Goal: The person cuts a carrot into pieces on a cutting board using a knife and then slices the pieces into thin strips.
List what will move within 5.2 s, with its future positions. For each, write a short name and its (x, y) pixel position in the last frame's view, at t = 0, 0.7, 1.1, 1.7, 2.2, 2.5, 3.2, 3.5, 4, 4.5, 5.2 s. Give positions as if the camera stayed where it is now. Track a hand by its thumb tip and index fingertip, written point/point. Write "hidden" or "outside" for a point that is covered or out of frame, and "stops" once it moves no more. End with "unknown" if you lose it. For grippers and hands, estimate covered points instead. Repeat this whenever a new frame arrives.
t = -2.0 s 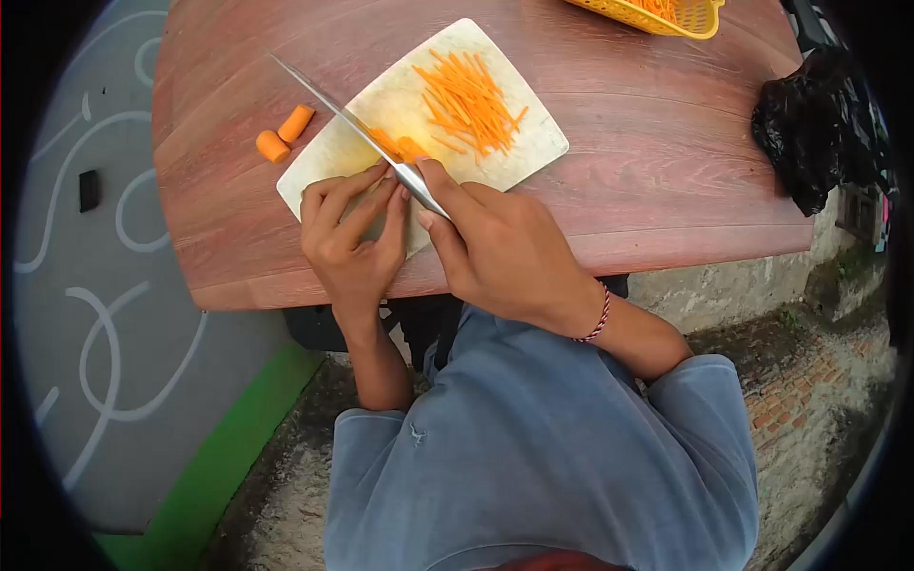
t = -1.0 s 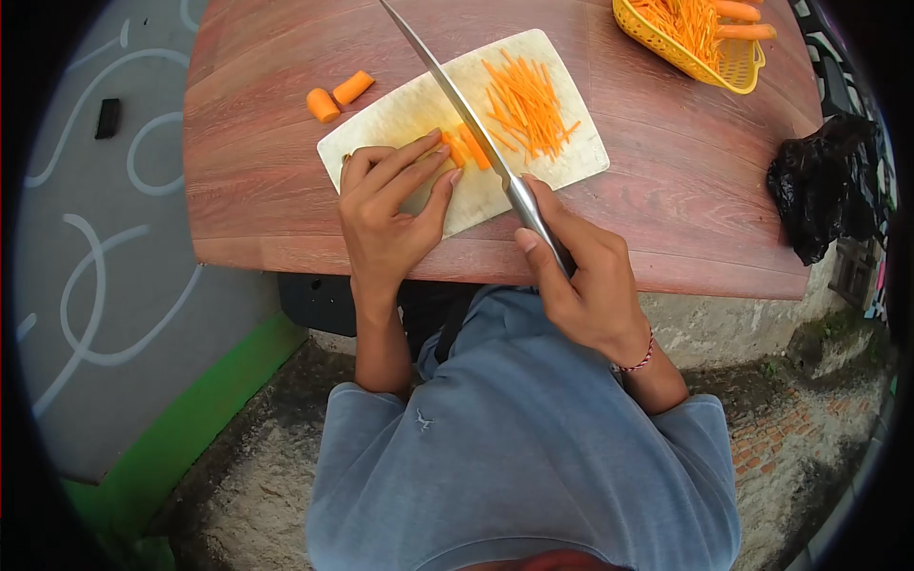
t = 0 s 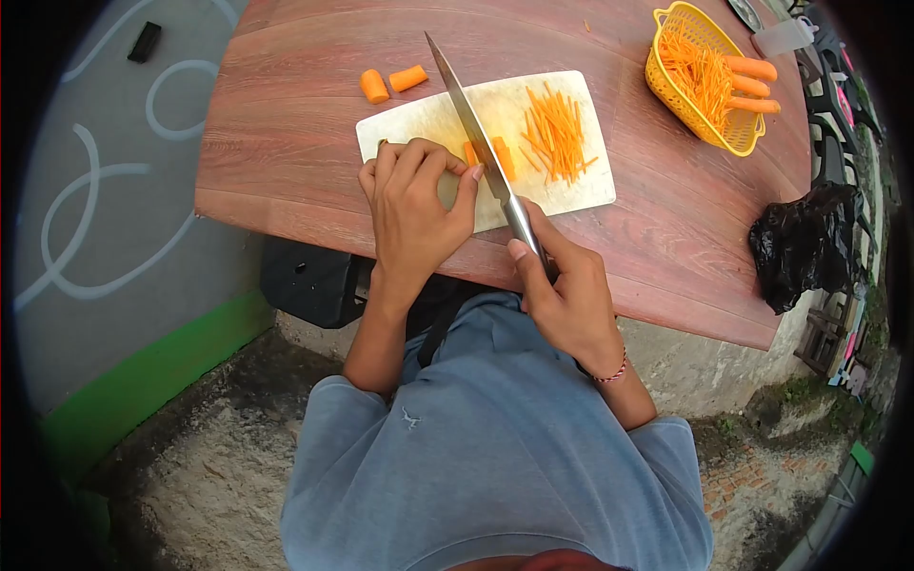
steel kitchen knife: (488, 157) (483, 150) (481, 150) (477, 143) (504, 145) (485, 153) (482, 156) (481, 155) (479, 155) (479, 156) (449, 191)
short carrot piece: (470, 154) (472, 158) (472, 157) (470, 156) (470, 156) (471, 157) (469, 160) (469, 159) (467, 163) (469, 165) (466, 194)
left hand: (469, 172)/(455, 172) (466, 177)/(465, 161) (464, 177)/(466, 158) (458, 175)/(463, 155) (458, 175)/(464, 154) (457, 174)/(462, 155) (460, 178)/(464, 156) (460, 178)/(463, 155) (458, 179)/(464, 157) (455, 179)/(461, 158) (453, 229)/(445, 205)
right hand: (513, 251)/(519, 206) (508, 239)/(513, 197) (499, 242)/(510, 192) (501, 220)/(508, 176) (524, 234)/(534, 187) (515, 240)/(520, 190) (499, 247)/(513, 194) (498, 246)/(513, 193) (493, 240)/(507, 190) (504, 244)/(513, 201) (510, 292)/(501, 240)

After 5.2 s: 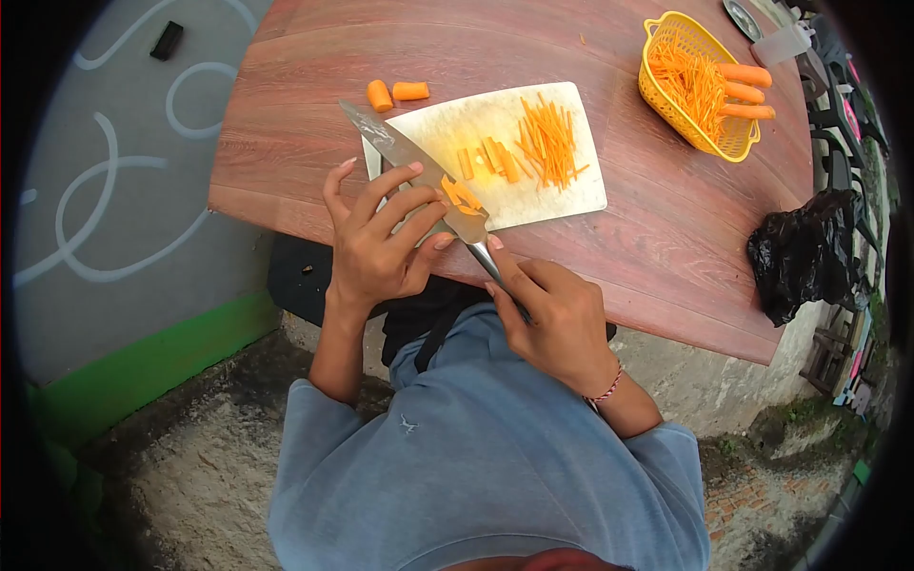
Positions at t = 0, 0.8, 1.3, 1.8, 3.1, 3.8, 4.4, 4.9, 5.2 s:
steel kitchen knife: (441, 193) (432, 209) (547, 174) (609, 128) (628, 130) (669, 151) (677, 172) (679, 112) (656, 104)
short carrot piece: (457, 196) (469, 189) (460, 197) hidden (447, 200) (877, 231) hidden hidden hidden
left hand: (444, 228)/(438, 206) (483, 243)/(464, 182) (422, 204)/(412, 195) (467, 191)/(462, 182) (452, 193)/(435, 187) unknown
right hand: (497, 291)/(489, 239) (509, 274)/(481, 229) (648, 266)/(627, 199) (713, 236)/(693, 140) (718, 221)/(697, 141) (718, 203)/(702, 183) (730, 229)/(699, 186) (746, 202)/(732, 121) (737, 197)/(726, 122)

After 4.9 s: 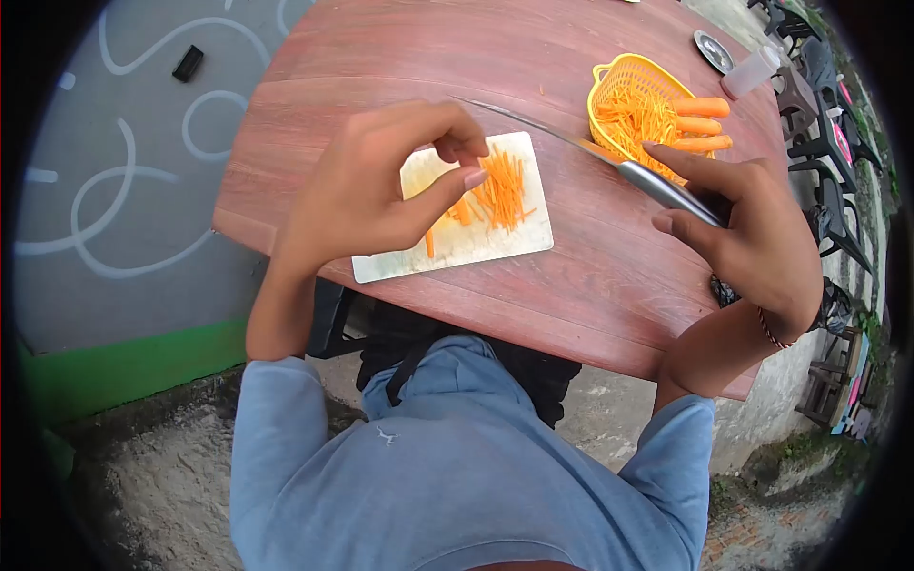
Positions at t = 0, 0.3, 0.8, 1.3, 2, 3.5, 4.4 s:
steel kitchen knife: (594, 150) (577, 146) (590, 148) hidden hidden (630, 132) (484, 199)
bunch of flat carrot slices: (460, 210) (460, 210) (460, 210) (460, 210) (460, 210) (418, 226) (457, 201)
left hand: (471, 176)/(472, 152) (432, 206)/(423, 194) (408, 180)/(397, 171) (883, 290)/(883, 280) (859, 289)/(863, 281) (424, 225)/(420, 212) (451, 210)/(448, 193)
right hand: (668, 227)/(649, 150) (655, 223)/(646, 153) (670, 226)/(650, 150) (675, 190)/(694, 132) (774, 212)/(777, 164) (696, 216)/(684, 129) (508, 281)/(517, 242)

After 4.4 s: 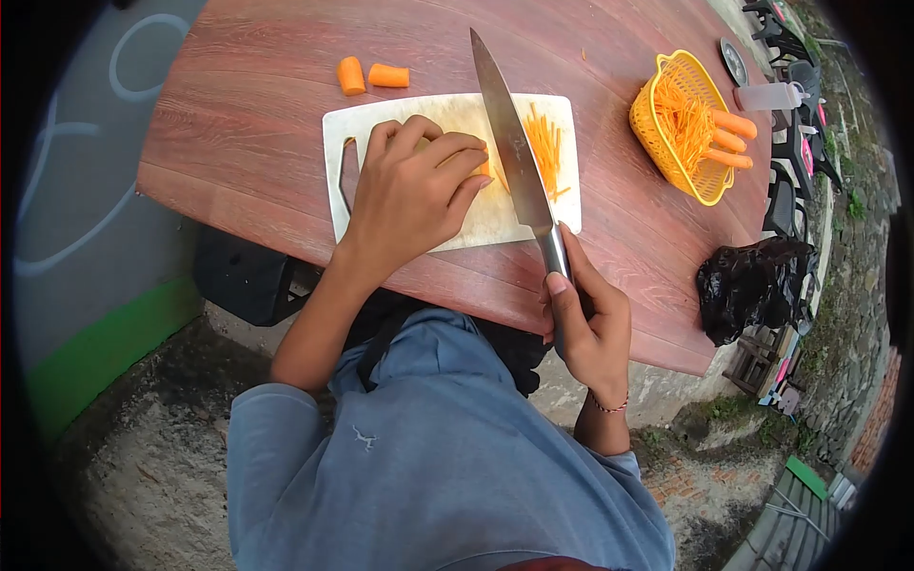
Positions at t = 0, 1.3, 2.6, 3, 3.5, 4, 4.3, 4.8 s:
steel kitchen knife: (523, 174) (500, 183) (508, 172) (502, 178) (489, 156) (501, 179) (498, 181) (488, 152)
left hand: (479, 181)/(478, 158) (468, 186)/(473, 173) (467, 185)/(484, 170) (467, 184)/(480, 171) (465, 188)/(473, 175) (470, 187)/(480, 173) (470, 188)/(477, 174) (466, 190)/(472, 177)
right hand: (549, 278)/(554, 230) (513, 283)/(529, 229) (518, 267)/(538, 213) (506, 279)/(529, 219) (490, 251)/(515, 193) (503, 275)/(527, 215) (501, 282)/(523, 223) (486, 251)/(511, 190)

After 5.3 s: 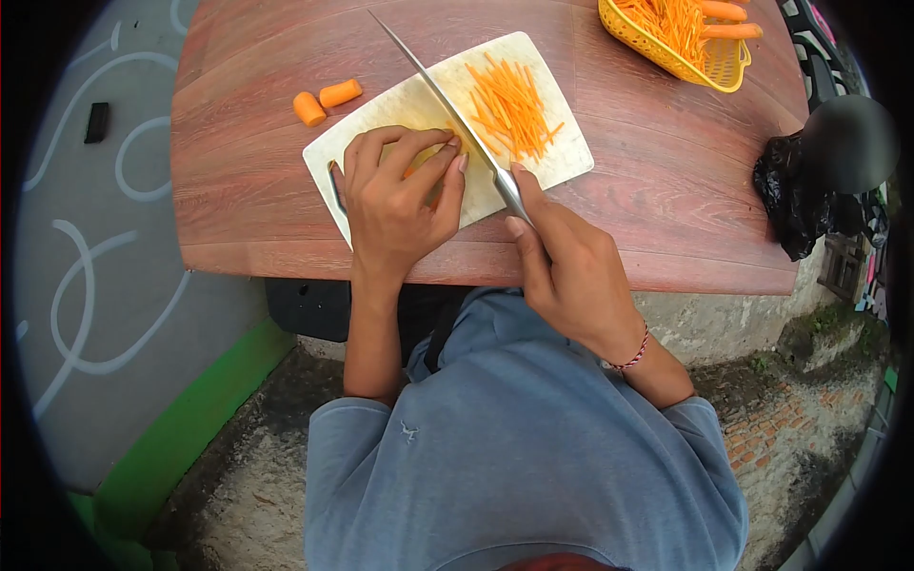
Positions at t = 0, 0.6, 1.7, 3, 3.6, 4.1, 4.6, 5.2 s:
steel kitchen knife: (473, 137) (469, 148) (486, 129) (490, 149) (473, 146) (470, 155) (454, 142) (451, 142)
bunch of flat carrot slices: (454, 144) (454, 145) (396, 184) (462, 133) (456, 136) (447, 139) (440, 148) (419, 162)
left hand: (449, 160)/(456, 145) (453, 164)/(450, 151) (400, 176)/(400, 159) (453, 143)/(436, 128) (441, 157)/(444, 140) (443, 161)/(445, 141) (443, 168)/(443, 155) (438, 175)/(440, 158)
right hand: (511, 232)/(513, 168) (508, 241)/(509, 175) (518, 211)/(522, 153) (529, 239)/(530, 179) (520, 239)/(517, 177) (514, 245)/(513, 180) (495, 245)/(496, 176) (501, 240)/(494, 178)

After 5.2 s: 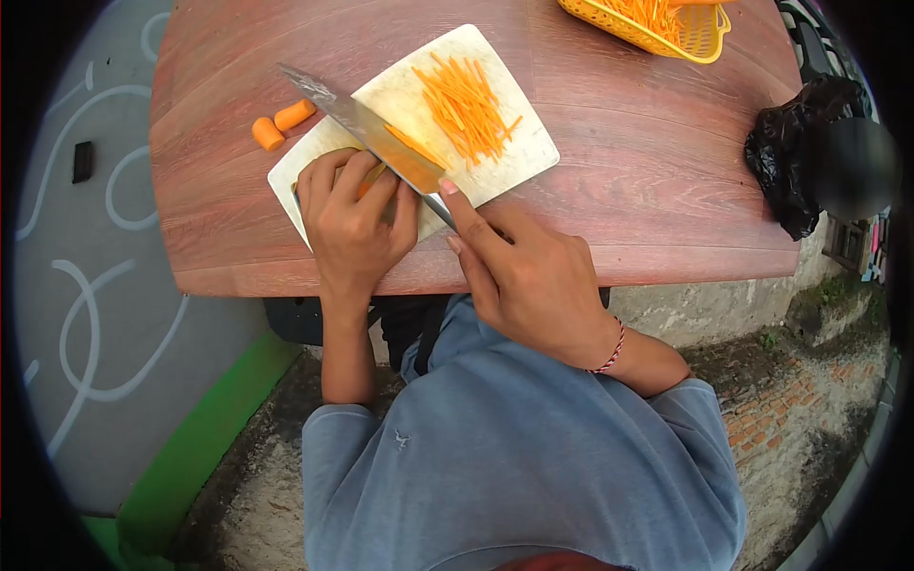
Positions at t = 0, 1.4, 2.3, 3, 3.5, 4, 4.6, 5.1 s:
steel kitchen knife: (397, 154) (397, 147) (397, 158) (385, 143) (411, 137) (403, 148) (381, 135) (383, 135)
bunch of flat carrot slices: (374, 176) (374, 175) (385, 167) (384, 164) (395, 157) stops
right hand: (461, 249)/(444, 186) (451, 245)/(441, 177) (462, 248)/(448, 183) (444, 231)/(431, 164) (482, 233)/(472, 177) (471, 241)/(460, 181) (448, 220)/(440, 159) (443, 219)/(440, 157)

